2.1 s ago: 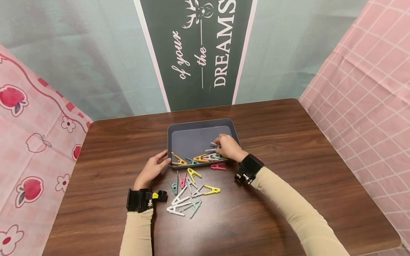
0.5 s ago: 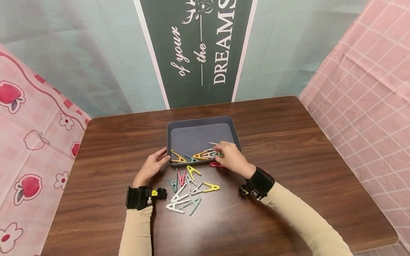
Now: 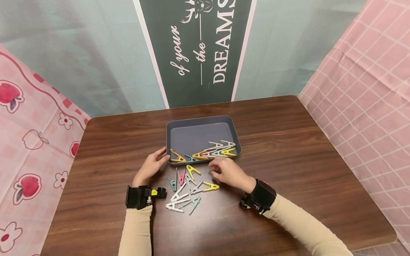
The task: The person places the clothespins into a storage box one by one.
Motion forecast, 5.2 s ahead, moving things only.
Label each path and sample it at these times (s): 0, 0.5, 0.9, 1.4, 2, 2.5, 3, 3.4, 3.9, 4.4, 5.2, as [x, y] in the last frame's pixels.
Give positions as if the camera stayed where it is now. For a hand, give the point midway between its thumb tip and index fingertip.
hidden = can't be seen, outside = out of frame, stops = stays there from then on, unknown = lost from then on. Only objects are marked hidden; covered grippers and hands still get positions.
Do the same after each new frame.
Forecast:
yellow clothespin: [211, 187] [210, 187] [210, 187] [211, 187] [210, 181] [207, 172] [202, 162] [200, 154] [201, 146] stops
right hand: [214, 172] [211, 186] [210, 190] [213, 191] [211, 184] [206, 174] [203, 164] [201, 156] [202, 147] [203, 147] [207, 146]

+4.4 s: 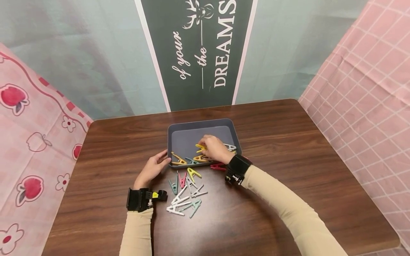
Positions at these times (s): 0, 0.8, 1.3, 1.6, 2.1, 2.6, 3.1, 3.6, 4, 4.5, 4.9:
right hand: [204, 149] [208, 149] [209, 149] [210, 149] [216, 142] [216, 149] [212, 161] [206, 185] [202, 193] [199, 205] [197, 212]

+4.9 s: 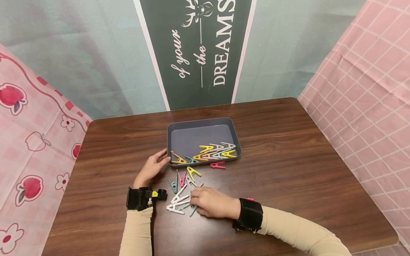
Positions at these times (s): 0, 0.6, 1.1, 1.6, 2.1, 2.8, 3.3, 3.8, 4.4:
light teal clothespin: [193, 208] [191, 210] [190, 211] [191, 209] [192, 202] [192, 185] [190, 171] [190, 158] [192, 151]
right hand: [197, 210] [197, 210] [194, 212] [196, 212] [195, 205] [194, 186] [193, 173] [192, 160] [193, 153]

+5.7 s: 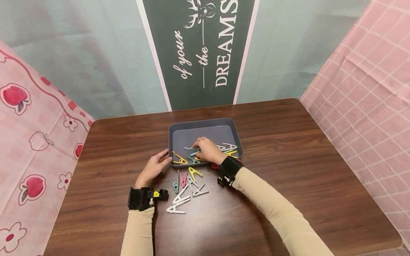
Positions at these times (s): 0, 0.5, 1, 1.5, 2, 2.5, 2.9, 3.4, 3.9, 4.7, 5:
dark teal clothespin: [175, 186] [175, 186] [175, 186] [175, 186] [175, 186] [172, 185] [168, 183] [167, 181] [170, 179] [178, 162] [181, 155]
right hand: [197, 152] [196, 154] [193, 164] [188, 174] [180, 184] [176, 186] [173, 184] [173, 186] [174, 182] [178, 165] [181, 157]

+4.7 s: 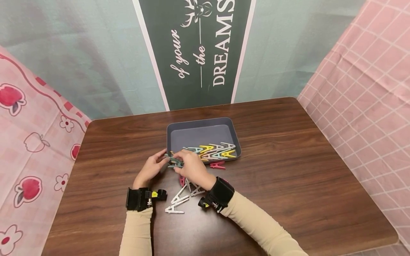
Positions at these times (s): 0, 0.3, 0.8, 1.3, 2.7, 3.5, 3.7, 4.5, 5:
dark teal clothespin: [176, 162] [179, 155] [180, 149] stops
right hand: [176, 165] [179, 157] [180, 150] [179, 150] [182, 154] [182, 155] [182, 159] [183, 190] [171, 212]

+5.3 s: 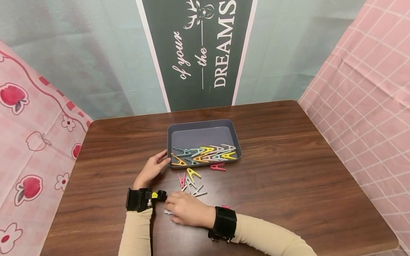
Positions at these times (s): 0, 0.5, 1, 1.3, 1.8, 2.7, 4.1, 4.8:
white clothespin: [168, 211] [168, 214] [167, 216] [168, 219] [168, 220] [175, 200] [183, 152] [182, 144]
right hand: [170, 217] [170, 215] [169, 218] [172, 220] [171, 221] [178, 199] [185, 154] [184, 145]

